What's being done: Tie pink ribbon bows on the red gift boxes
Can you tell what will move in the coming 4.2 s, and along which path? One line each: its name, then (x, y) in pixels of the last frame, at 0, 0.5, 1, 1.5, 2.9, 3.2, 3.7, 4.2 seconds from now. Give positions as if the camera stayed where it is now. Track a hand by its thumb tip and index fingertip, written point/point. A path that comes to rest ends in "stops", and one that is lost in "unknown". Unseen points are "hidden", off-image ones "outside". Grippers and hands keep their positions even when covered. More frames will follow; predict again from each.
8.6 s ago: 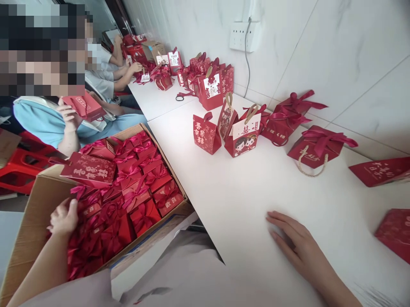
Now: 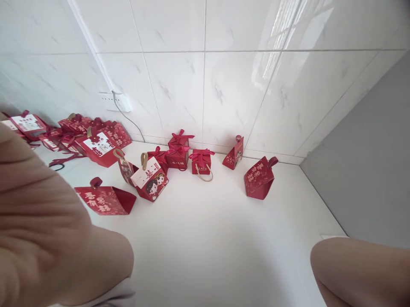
red gift box with pink ribbon and rope handles: (201, 163) (201, 163) (201, 163) (204, 179) (209, 202) (208, 202) (209, 206) (212, 206)

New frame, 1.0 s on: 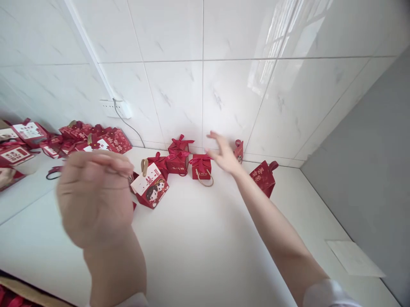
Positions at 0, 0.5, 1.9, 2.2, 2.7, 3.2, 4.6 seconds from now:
red gift box with pink ribbon and rope handles: (201, 168) (204, 184) (210, 209) (209, 209) (210, 213) (213, 213) (210, 213)
right hand: (209, 147)/(210, 135) (205, 169)/(202, 167) (224, 202)/(222, 201) (223, 204)/(223, 201) (222, 200)/(226, 202) (222, 201)/(226, 205) (233, 208)/(226, 194)

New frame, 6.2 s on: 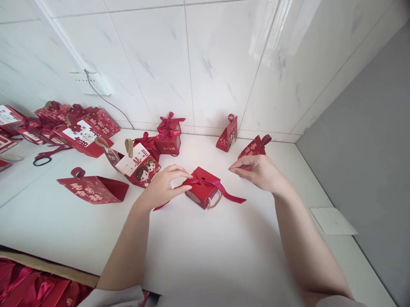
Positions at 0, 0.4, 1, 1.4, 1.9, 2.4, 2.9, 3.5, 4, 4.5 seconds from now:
left hand: (189, 184)/(191, 177) (196, 183)/(199, 182) (188, 182)/(196, 182) (196, 177)/(196, 183) (191, 177)/(190, 182) (191, 182)/(188, 186) (188, 177)/(182, 183) (181, 190)/(181, 194) (188, 176)/(184, 186) (194, 172)/(189, 179)
right hand: (233, 169)/(232, 172) (214, 179)/(222, 180) (212, 179)/(213, 184) (216, 180)/(212, 181) (211, 177)/(217, 185) (213, 179)/(218, 188) (215, 179)/(219, 189) (219, 179)/(221, 188) (219, 180)/(220, 188) (212, 189)/(216, 187)

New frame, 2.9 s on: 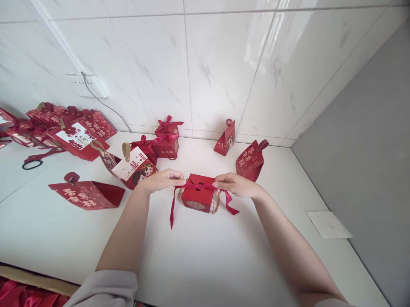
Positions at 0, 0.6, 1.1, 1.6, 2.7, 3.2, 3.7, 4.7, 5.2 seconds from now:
red gift box with pink ribbon and rope handles: (199, 193) (203, 193) (202, 193) (202, 192) (200, 192) (198, 191) (203, 203) (204, 194) (202, 191)
left hand: (188, 182)/(181, 188) (180, 196)/(180, 199) (187, 180)/(182, 191) (193, 177)/(187, 184) (180, 192)/(180, 193) (185, 193)/(184, 193) (185, 198)/(184, 201) (195, 189)/(197, 191) (198, 182)/(199, 185)
right hand: (214, 184)/(218, 194) (219, 184)/(221, 193) (218, 185)/(220, 193) (212, 194)/(215, 191) (216, 185)/(219, 191) (218, 183)/(219, 189) (219, 184)/(223, 190) (223, 184)/(225, 190) (223, 189)/(220, 190)

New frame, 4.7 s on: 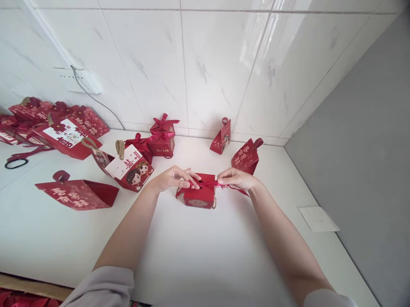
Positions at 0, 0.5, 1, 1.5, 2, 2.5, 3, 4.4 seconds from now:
red gift box with pink ribbon and rope handles: (200, 192) (199, 189) (201, 193) (205, 188) (207, 198) (204, 196) (204, 193) (199, 183)
left hand: (191, 187)/(194, 189) (194, 180)/(195, 183) (199, 184)/(199, 187) (199, 179)/(201, 181) (194, 196)/(191, 198) (200, 192)/(196, 196) (201, 185)/(198, 190) (198, 171)/(199, 175)
right hand: (219, 182)/(221, 187) (219, 187)/(216, 188) (221, 187)/(218, 187) (219, 179)/(219, 180) (222, 182)/(220, 186) (212, 188)/(210, 190) (213, 186)/(212, 189) (218, 174)/(221, 179)

